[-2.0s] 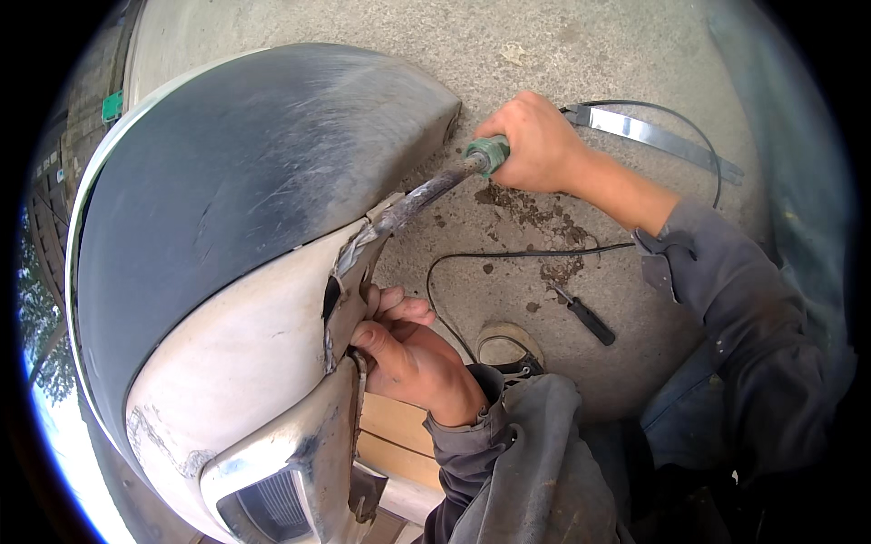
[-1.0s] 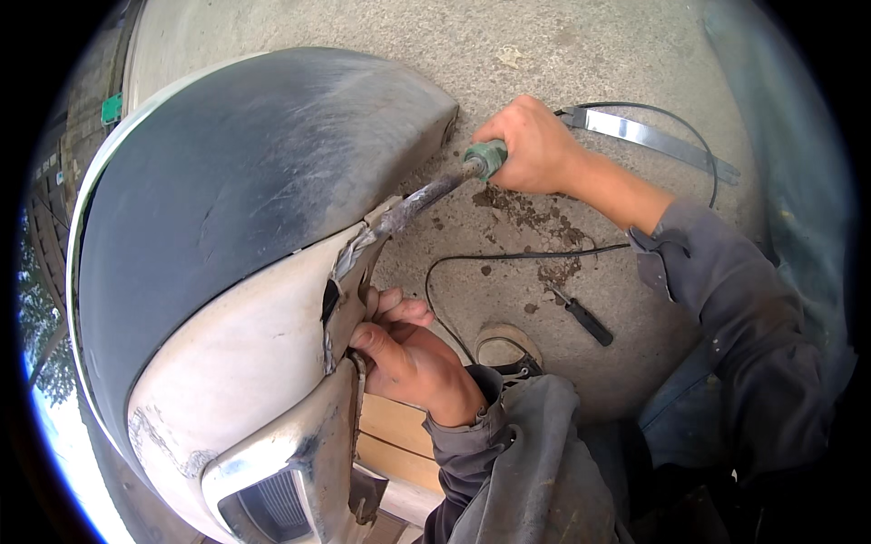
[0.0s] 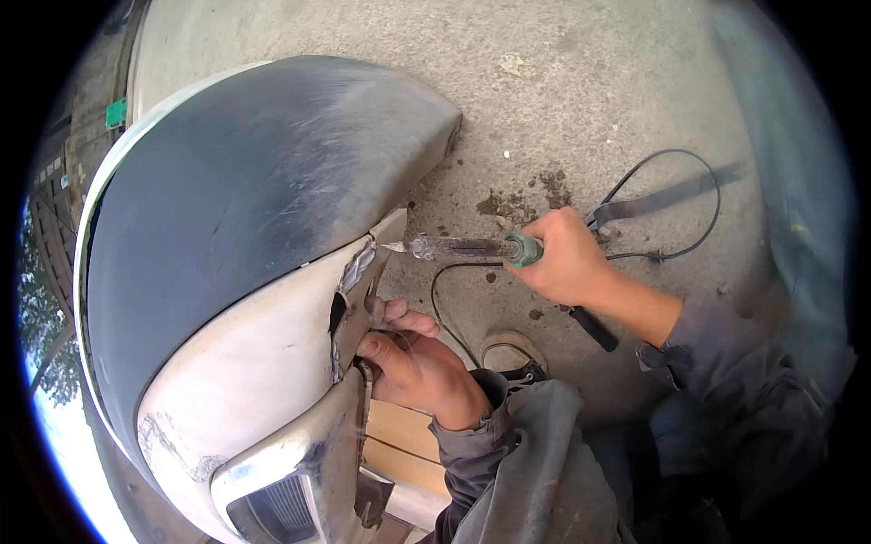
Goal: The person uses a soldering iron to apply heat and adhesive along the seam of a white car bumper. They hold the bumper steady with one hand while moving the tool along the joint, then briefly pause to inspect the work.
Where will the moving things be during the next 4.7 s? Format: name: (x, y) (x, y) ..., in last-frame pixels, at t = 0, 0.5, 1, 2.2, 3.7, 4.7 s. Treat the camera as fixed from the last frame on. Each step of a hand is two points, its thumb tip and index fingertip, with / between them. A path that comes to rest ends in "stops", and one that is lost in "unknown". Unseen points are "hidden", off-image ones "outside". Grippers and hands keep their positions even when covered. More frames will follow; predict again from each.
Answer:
green-handled soldering iron: (508, 249) (502, 250) (500, 247) (504, 240) (481, 277) (482, 271)
right hand: (509, 259)/(521, 256) (508, 261)/(515, 254) (505, 259)/(508, 250) (505, 254)/(512, 250) (481, 282)/(490, 278) (474, 278)/(484, 275)

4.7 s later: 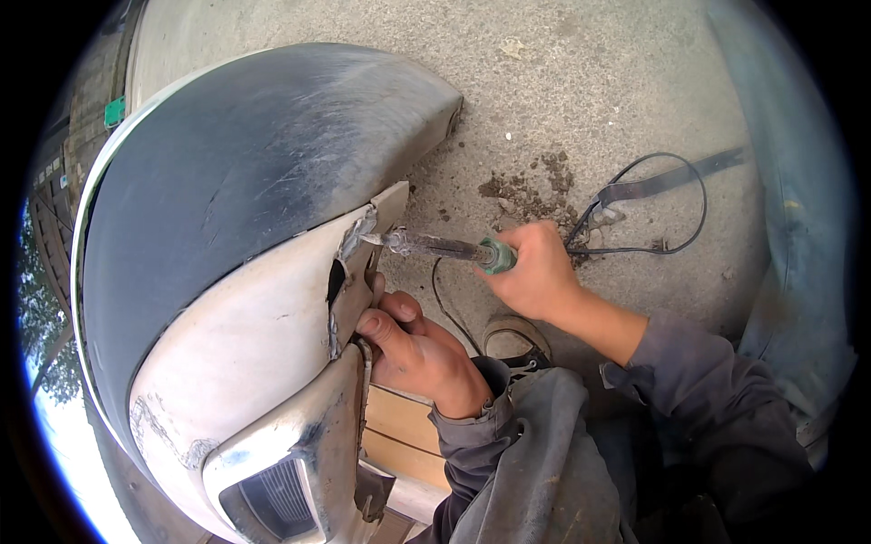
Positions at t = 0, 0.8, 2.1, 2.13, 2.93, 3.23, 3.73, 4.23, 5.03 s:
green-handled soldering iron: (483, 254) (478, 258) (493, 14) (500, 13) (484, 144) (474, 138) (471, 141) (467, 146) (464, 146)
left hand: (352, 320)/(360, 278) (351, 320)/(361, 279) (464, 385)/(472, 368) (477, 410)/(486, 393) (476, 455)/(499, 468) (479, 451)/(500, 460) (484, 448)/(503, 455) stops
right hand: (476, 261)/(485, 259) (476, 262)/(490, 257) (479, 57)/(515, 67) (482, 57)/(519, 66) (458, 94)/(496, 102) (452, 93)/(485, 99) (455, 109)/(470, 108) (451, 117)/(468, 112) (446, 101)/(484, 107)

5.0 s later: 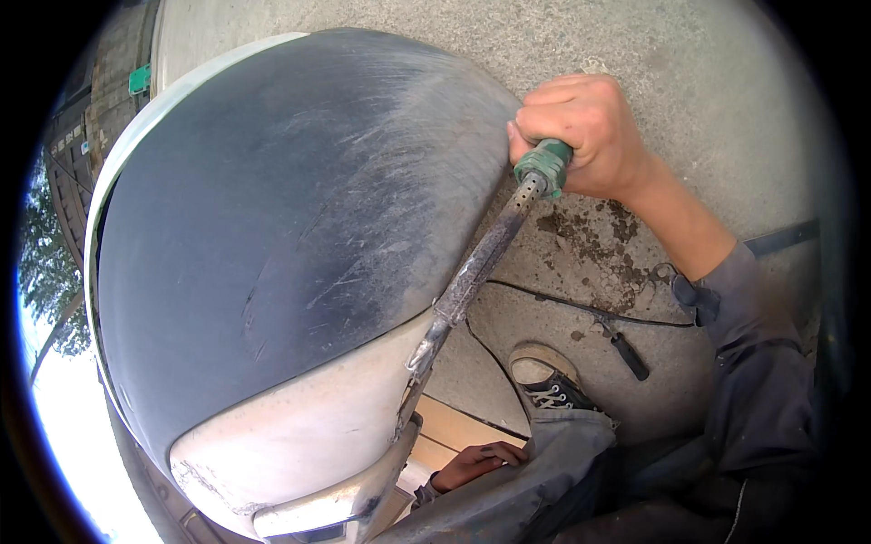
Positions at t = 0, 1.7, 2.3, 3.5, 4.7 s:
green-handled soldering iron: (532, 186) (534, 192) (539, 186) (550, 179) (538, 188)
right hand: (516, 129)/(560, 145) (517, 159)/(537, 153) (520, 152)/(539, 146) stops

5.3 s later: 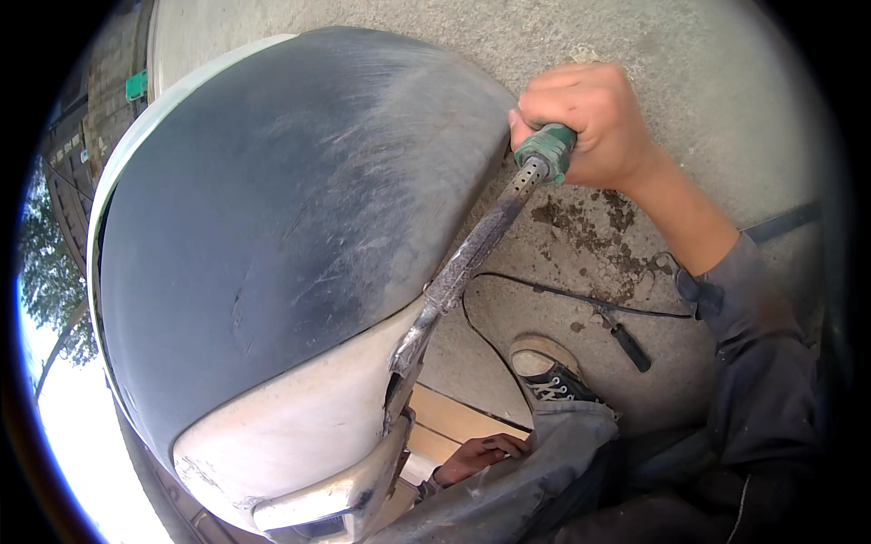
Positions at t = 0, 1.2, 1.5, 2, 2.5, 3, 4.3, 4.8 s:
green-handled soldering iron: (533, 170) outside hidden hidden hidden (755, 404) (356, 540) (314, 508)
left hand: (505, 455)/(517, 457) (507, 427)/(520, 429) (575, 459)/(586, 459) (566, 457)/(581, 462) (596, 389)/(600, 397) outside outside outside
right hand: (525, 137)/(538, 132) (593, 58)/(613, 64) unknown

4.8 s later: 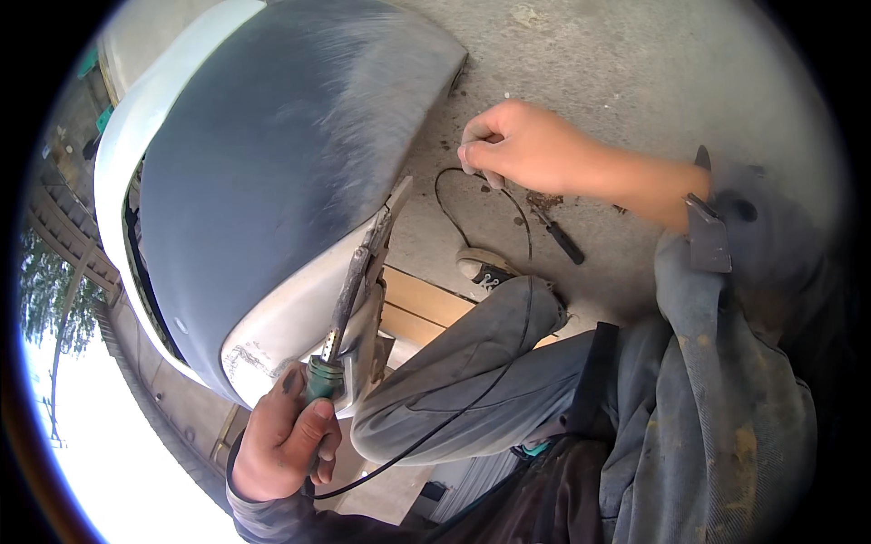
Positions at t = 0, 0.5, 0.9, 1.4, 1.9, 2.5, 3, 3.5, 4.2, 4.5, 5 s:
left hand: (323, 399)/(325, 393) (323, 388)/(324, 396) (313, 386)/(321, 398) (313, 387)/(320, 403) (314, 386)/(321, 402) (311, 383)/(319, 404) (311, 383)/(320, 403) (309, 383)/(319, 401) stops
right hand: (467, 156)/(479, 168) (486, 138)/(491, 153) (490, 134)/(496, 149) (494, 131)/(498, 145) (499, 131)/(500, 143) (499, 128)/(504, 144) (500, 128)/(505, 144) (504, 126)/(506, 142) stops

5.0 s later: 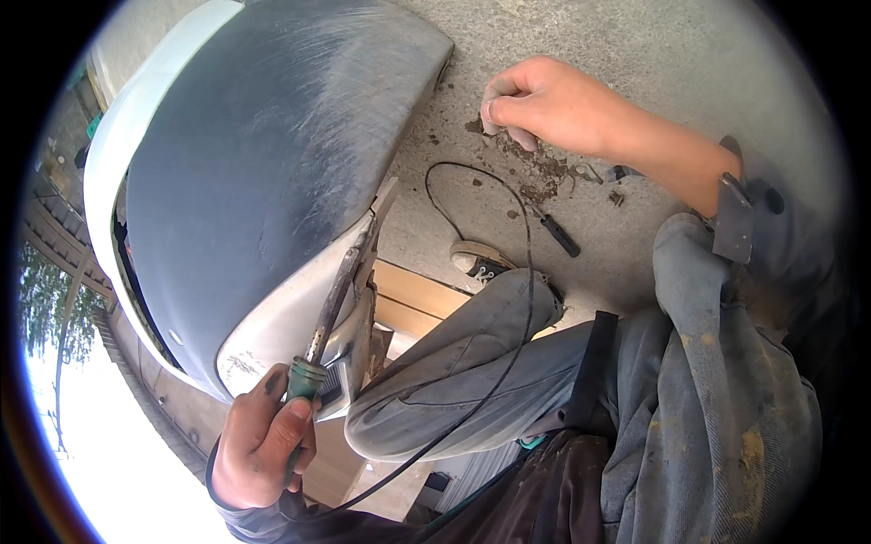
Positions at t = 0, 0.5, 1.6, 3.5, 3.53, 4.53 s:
green-handled soldering iron: (313, 358) (313, 368) (320, 356) (484, 257) stops
left hand: (298, 393)/(309, 409) (303, 402)/(314, 413) (310, 390)/(313, 404) (502, 430)/(494, 413) stops
right hand: (497, 116)/(502, 133) (495, 116)/(501, 132) (498, 119)/(504, 133) (496, 288)/(505, 256) stops

